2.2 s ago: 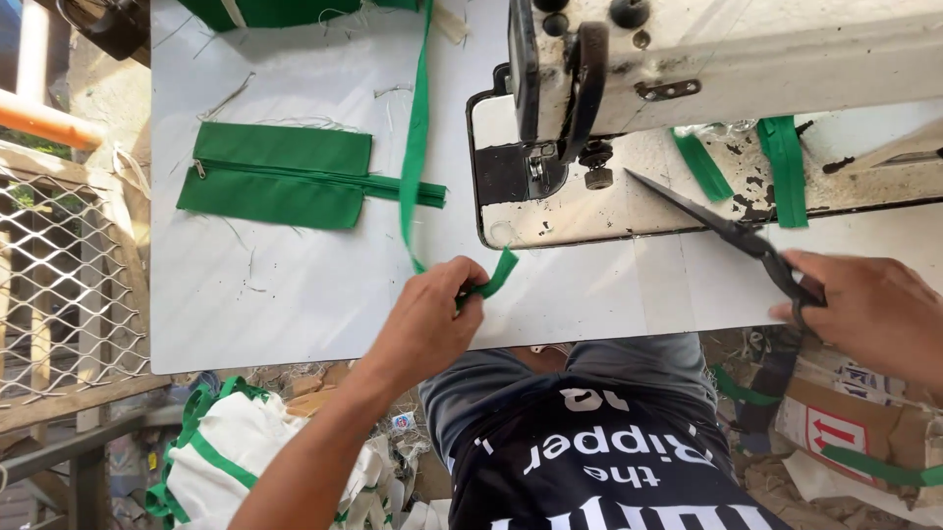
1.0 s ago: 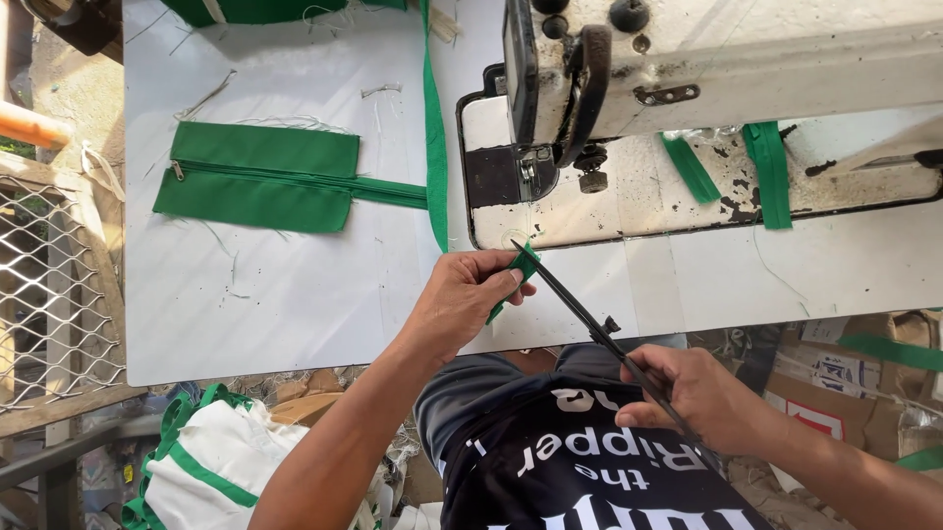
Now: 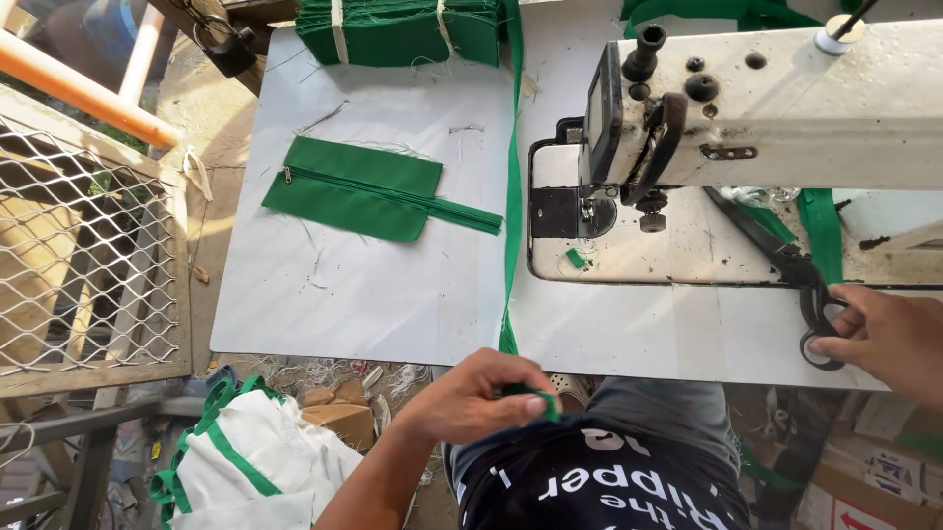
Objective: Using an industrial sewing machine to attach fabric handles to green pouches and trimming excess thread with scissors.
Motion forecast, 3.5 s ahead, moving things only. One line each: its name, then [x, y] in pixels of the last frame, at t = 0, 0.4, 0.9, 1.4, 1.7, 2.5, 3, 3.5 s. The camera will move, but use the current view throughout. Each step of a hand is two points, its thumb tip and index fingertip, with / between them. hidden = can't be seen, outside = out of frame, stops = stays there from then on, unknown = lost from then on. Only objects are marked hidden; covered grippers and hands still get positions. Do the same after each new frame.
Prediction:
long green fabric strap: [513, 184] [513, 226] [309, 388] [254, 299] [280, 324] [263, 382] [293, 373] [304, 370]
left hand: [538, 405]/[553, 413] [473, 475]/[499, 478] unknown
right hand: [806, 344]/[834, 290] [522, 441]/[510, 366] [425, 266]/[431, 256] [423, 273]/[462, 203] [548, 335]/[567, 254] [585, 304]/[596, 256] [572, 315]/[584, 262] [647, 239]/[666, 205]

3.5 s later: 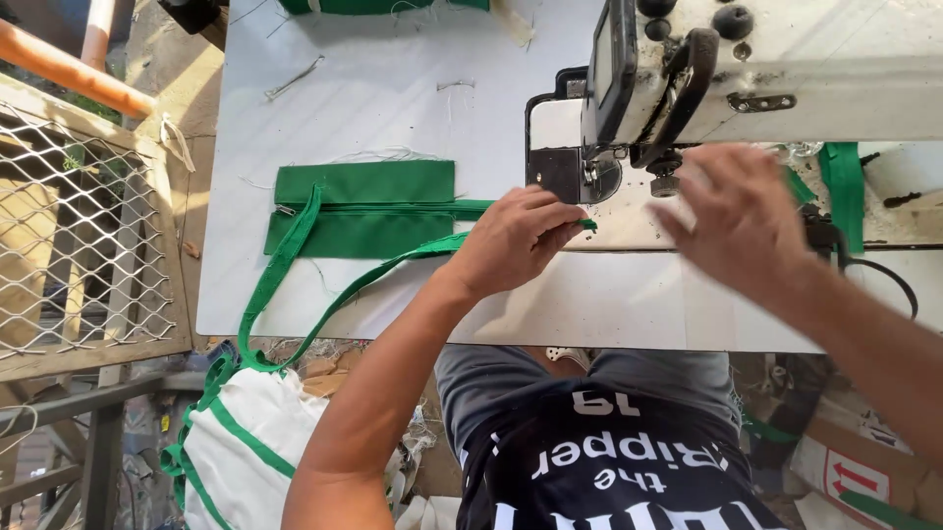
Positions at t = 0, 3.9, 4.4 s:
long green fabric strap: [280, 365] [365, 172] [419, 106]
green zippered pouch panel: [362, 209] [411, 200] [433, 198]
left hand: [575, 226]/[582, 219] [545, 233]/[542, 251] [570, 222]/[597, 216]

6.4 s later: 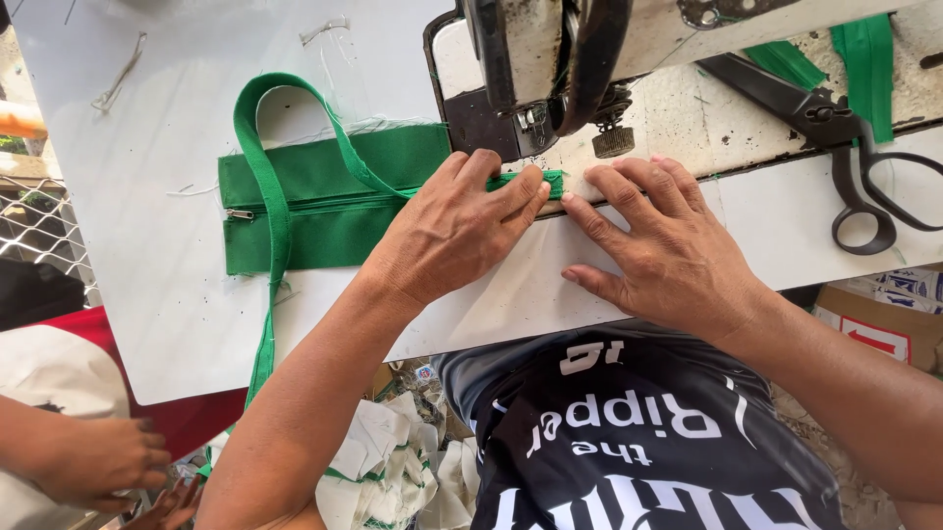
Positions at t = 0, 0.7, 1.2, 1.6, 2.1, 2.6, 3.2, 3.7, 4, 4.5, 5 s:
long green fabric strap: [250, 91] [250, 92] [233, 101] [238, 106] [230, 109] [206, 116] [201, 113] [204, 108] [211, 103] stops
green zippered pouch panel: [339, 199] [338, 199] [335, 200] [335, 200] [328, 204] [311, 199] [305, 200] [308, 195] [311, 194] stops
left hand: [527, 193]/[539, 181] [530, 197]/[538, 186] [397, 182]/[418, 179] [403, 194]/[414, 193] [456, 212]/[458, 207] [496, 187]/[502, 176] [494, 164]/[496, 165] [497, 160]/[503, 158] [495, 165]/[508, 163] [506, 142]/[501, 144] [509, 151]/[513, 135]
right hand: [561, 270]/[572, 199] [559, 281]/[563, 198] [553, 291]/[550, 198] [557, 284]/[553, 198] [555, 277]/[550, 198] [541, 259]/[527, 163] [533, 240]/[523, 151] [537, 240]/[527, 151] stops

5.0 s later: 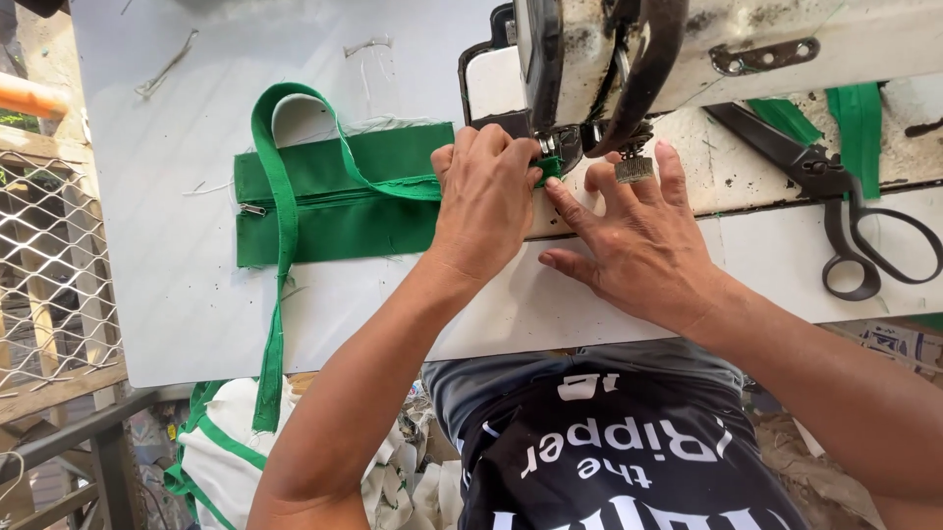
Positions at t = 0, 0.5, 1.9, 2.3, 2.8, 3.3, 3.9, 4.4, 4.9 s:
long green fabric strap: [267, 100] [268, 86] [272, 92] [291, 85] [298, 87] [293, 90] [282, 91] [276, 96] [269, 96]
green zippered pouch panel: [346, 193] [345, 178] [349, 180] [359, 176] [360, 176] [362, 181] [356, 181] stops
left hand: [530, 171]/[536, 157] [533, 160]/[531, 154] [532, 150]/[535, 144] [535, 181]/[549, 161] [526, 169]/[546, 168] [530, 172]/[550, 167] [531, 173]/[543, 166] [514, 170]/[528, 151] [455, 166]/[478, 171]
right hand: [546, 259]/[550, 179] [548, 251]/[547, 172] [558, 228]/[556, 156] [563, 241]/[568, 163] unknown

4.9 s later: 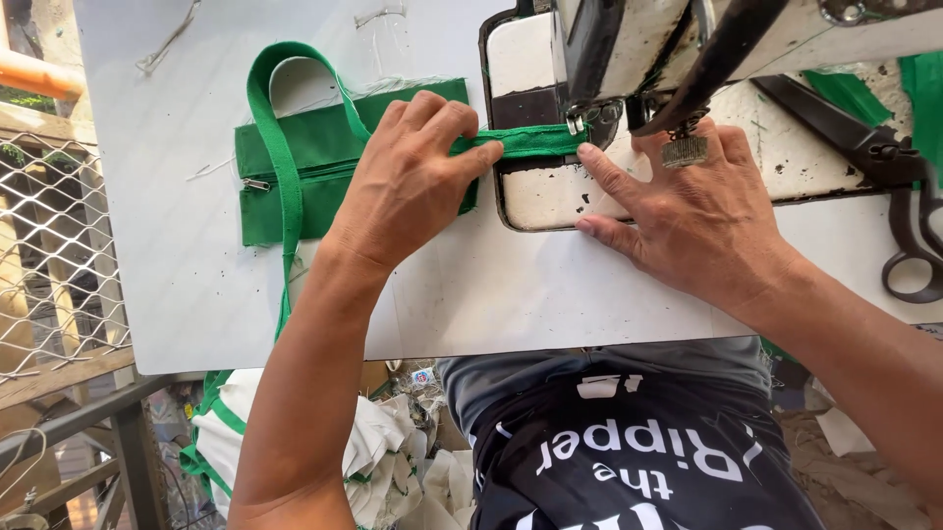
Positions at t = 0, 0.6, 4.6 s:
long green fabric strap: [264, 62] [277, 57] [264, 94]
left hand: [467, 143]/[492, 148] [567, 154]/[576, 142] [554, 134]/[566, 130]

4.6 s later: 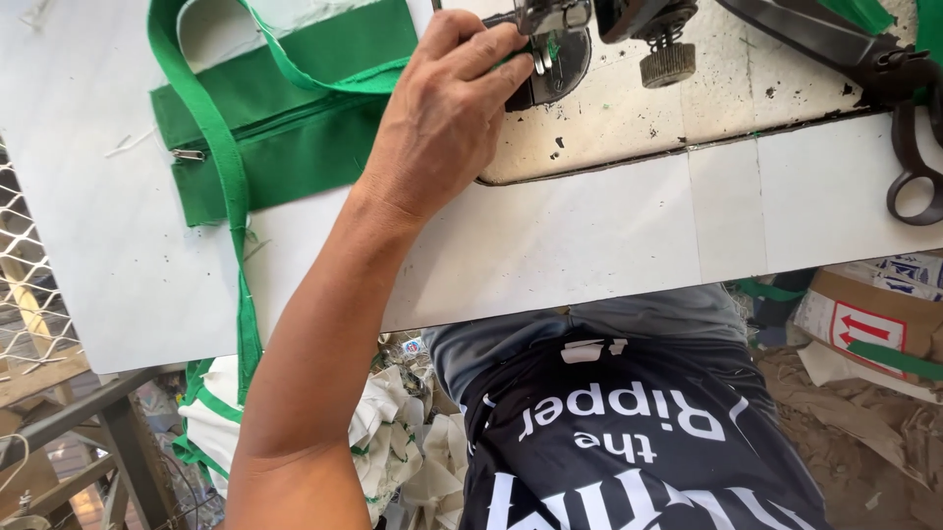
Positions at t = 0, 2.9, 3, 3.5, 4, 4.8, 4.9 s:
large black scissors: [890, 74] [895, 70] [886, 70] [710, 314] [628, 332] [640, 284] [767, 138]
long green fabric strap: [165, 29] [167, 12] [165, 17] [113, 81] [123, 133] [127, 153] [123, 149]
green zippered pouch panel: [289, 112] [281, 150] [274, 157] [237, 185] [223, 190] stops
left hand: [522, 62]/[536, 56] [494, 207]/[495, 215] [480, 235]/[484, 242] [430, 268]/[449, 275] [421, 271]/[428, 280] [414, 275]/[423, 294] [357, 266]/[362, 254]

